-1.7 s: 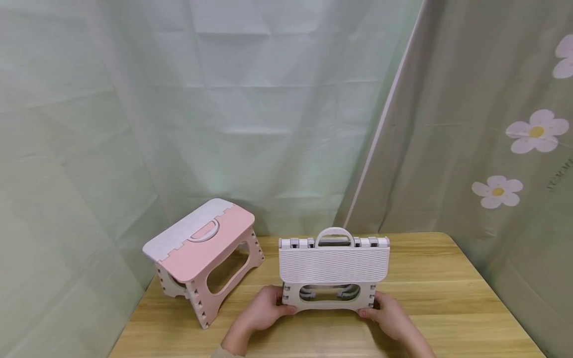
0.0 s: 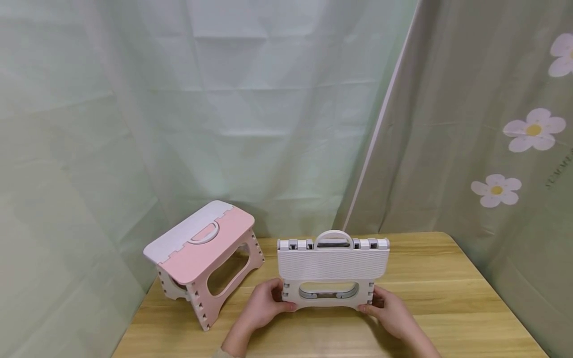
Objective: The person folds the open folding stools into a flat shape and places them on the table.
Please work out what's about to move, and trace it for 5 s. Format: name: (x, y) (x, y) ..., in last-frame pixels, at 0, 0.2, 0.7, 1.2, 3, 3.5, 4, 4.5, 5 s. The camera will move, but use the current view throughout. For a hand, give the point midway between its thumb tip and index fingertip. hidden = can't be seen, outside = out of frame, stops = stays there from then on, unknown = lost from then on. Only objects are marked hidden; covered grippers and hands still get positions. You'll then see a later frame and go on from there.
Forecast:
white folding stool: (331, 271) (331, 271) (335, 265) (349, 262) (391, 277) stops
left hand: (283, 302) (284, 301) (288, 299) (309, 304) (358, 322) (358, 321) (357, 321) (355, 321) (336, 312)
right hand: (350, 301) (350, 301) (354, 300) (378, 302) (439, 311) unknown

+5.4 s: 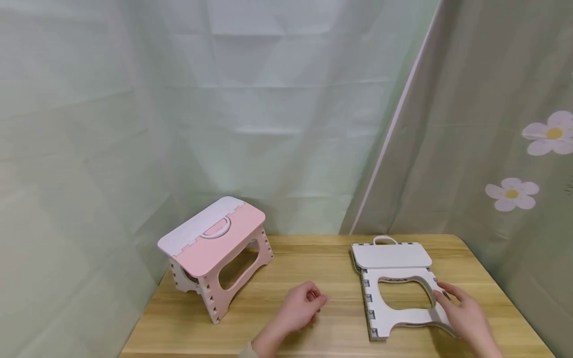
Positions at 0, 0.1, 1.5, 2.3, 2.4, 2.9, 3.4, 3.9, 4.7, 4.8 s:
pink and white folding stool: (218, 252) (218, 252) (218, 252) (218, 252) (218, 252) (218, 252) (218, 251) (220, 251) (246, 253) (250, 253)
left hand: (315, 301) (310, 299) (210, 310) (199, 300) (199, 300) (199, 295) (197, 292) (197, 293) (209, 293) (213, 293)
right hand: (430, 287) (427, 285) (381, 278) (384, 281) (385, 282) (385, 284) (382, 284) (380, 286) (373, 287) (371, 287)

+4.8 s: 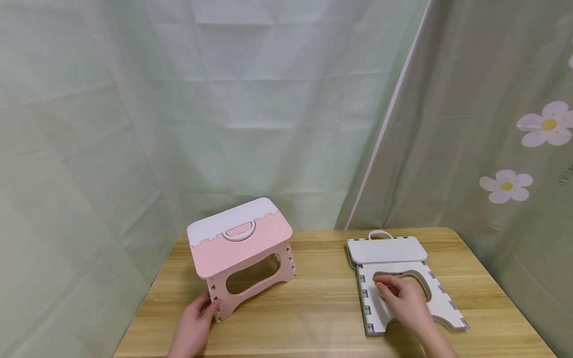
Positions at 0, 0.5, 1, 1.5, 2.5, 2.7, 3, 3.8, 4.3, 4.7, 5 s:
pink and white folding stool: (243, 252) (258, 254) (273, 258) (284, 261) (290, 266) stops
left hand: (205, 294) (215, 293) (227, 292) (237, 294) (245, 311) stops
right hand: (367, 283) (353, 284) (336, 291) (324, 295) (314, 312) stops

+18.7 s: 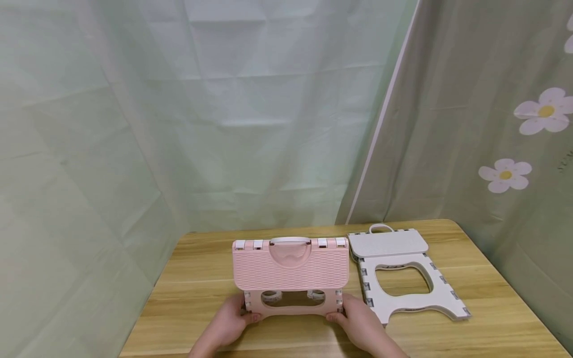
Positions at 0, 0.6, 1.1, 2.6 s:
left hand: (251, 311) (252, 310) (251, 309) (246, 300)

